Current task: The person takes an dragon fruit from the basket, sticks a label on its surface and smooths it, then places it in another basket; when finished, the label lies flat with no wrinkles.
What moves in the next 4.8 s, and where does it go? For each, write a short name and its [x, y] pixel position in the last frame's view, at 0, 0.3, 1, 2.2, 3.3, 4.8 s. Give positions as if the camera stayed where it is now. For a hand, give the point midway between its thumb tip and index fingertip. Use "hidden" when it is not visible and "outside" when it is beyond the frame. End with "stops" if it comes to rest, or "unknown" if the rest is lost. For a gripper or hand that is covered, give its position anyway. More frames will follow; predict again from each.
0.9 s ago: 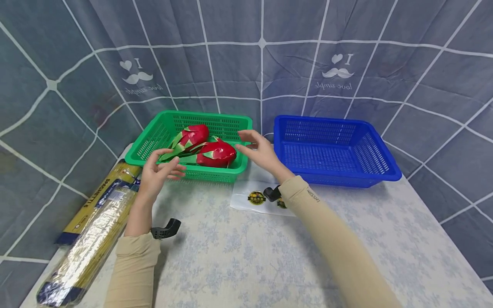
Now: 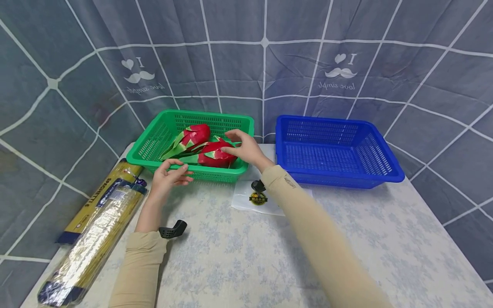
red dragon fruit with green leaves: [216, 155] [216, 154] [214, 155] [213, 142] [272, 213] [276, 224]
left hand: [182, 165] [181, 165] [182, 166] [182, 166] [260, 208] [267, 218]
right hand: [220, 141] [215, 142] [208, 146] [214, 137] [271, 211] [295, 203]

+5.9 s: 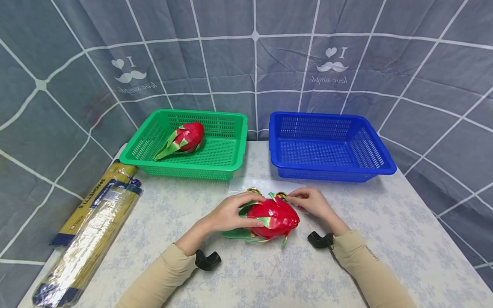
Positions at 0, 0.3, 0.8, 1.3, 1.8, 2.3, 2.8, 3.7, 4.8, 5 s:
round black and gold label: [281, 198] [282, 198] [287, 198] [290, 195] [290, 193] [280, 209] [279, 210] [279, 208] [271, 209] [271, 209]
left hand: [263, 214] [263, 214] [263, 214] [261, 208] [259, 202] [259, 201] [258, 201] [259, 201] [265, 206] [266, 207]
right hand: [285, 199] [286, 201] [289, 198] [292, 193] [292, 191] [281, 208] [279, 207] [277, 207] [269, 202] [269, 200]

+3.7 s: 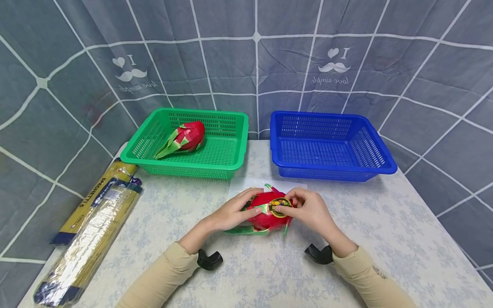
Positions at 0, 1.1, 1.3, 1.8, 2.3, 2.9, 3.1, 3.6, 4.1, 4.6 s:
round black and gold label: [280, 207] [273, 208] [273, 208] [273, 211] [272, 210] [273, 214] [272, 214] [271, 215] [272, 217] [272, 221]
left hand: [260, 200] [266, 205] [267, 206] [264, 201] [260, 196] [263, 201] [263, 201] [261, 198] [263, 201] [268, 217]
right hand: [279, 206] [270, 201] [270, 199] [272, 198] [274, 198] [267, 211] [266, 210] [266, 198] stops

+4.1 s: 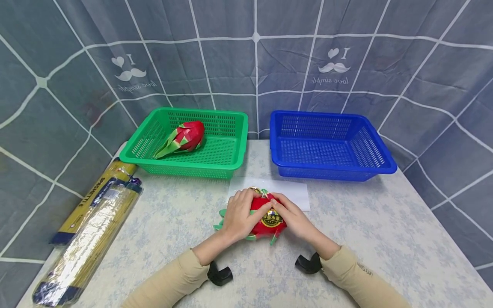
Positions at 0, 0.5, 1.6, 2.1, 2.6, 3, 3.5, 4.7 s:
left hand: [262, 201] [267, 217] [261, 205] [260, 204] [260, 202] [263, 211] [262, 208] [259, 201]

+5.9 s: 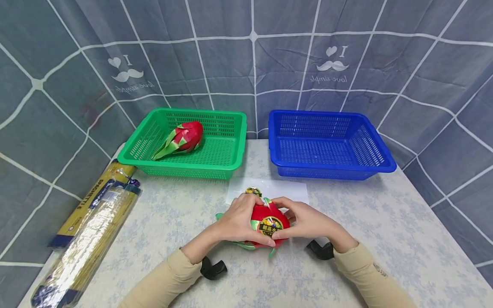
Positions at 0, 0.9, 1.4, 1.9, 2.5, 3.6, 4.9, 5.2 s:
red dragon fruit with green leaves: [264, 224] [319, 188] [325, 137] [317, 148] [315, 151] [319, 149] stops
round black and gold label: [270, 228] [349, 191] [336, 141] [323, 151] [322, 155] [327, 145] stops
left hand: [265, 224] [248, 184] [272, 161] [274, 158] [274, 159] [178, 100] [167, 126] [170, 131]
right hand: [267, 219] [340, 182] [340, 135] [328, 146] [324, 151] [248, 150] [233, 161] [233, 162]

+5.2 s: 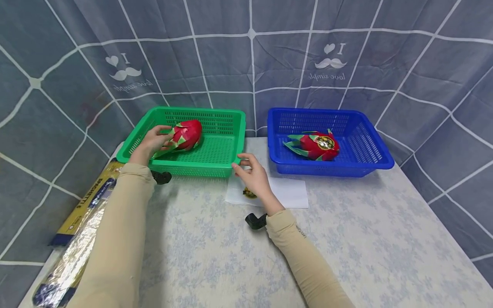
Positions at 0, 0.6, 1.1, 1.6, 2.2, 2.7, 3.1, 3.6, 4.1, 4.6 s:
red dragon fruit with green leaves: [183, 136] [181, 138] [193, 121] [246, 157] [263, 200] [264, 210] [264, 212] [266, 218] [263, 213] [264, 217]
left hand: [169, 130] [172, 134] [176, 116] [220, 150] [249, 198] [254, 211] [253, 212] [252, 218] [250, 212] [246, 207]
right hand: [232, 159] [232, 159] [241, 155] [268, 155] [275, 196] [275, 205] [276, 207] [276, 211] [277, 205] [281, 200]

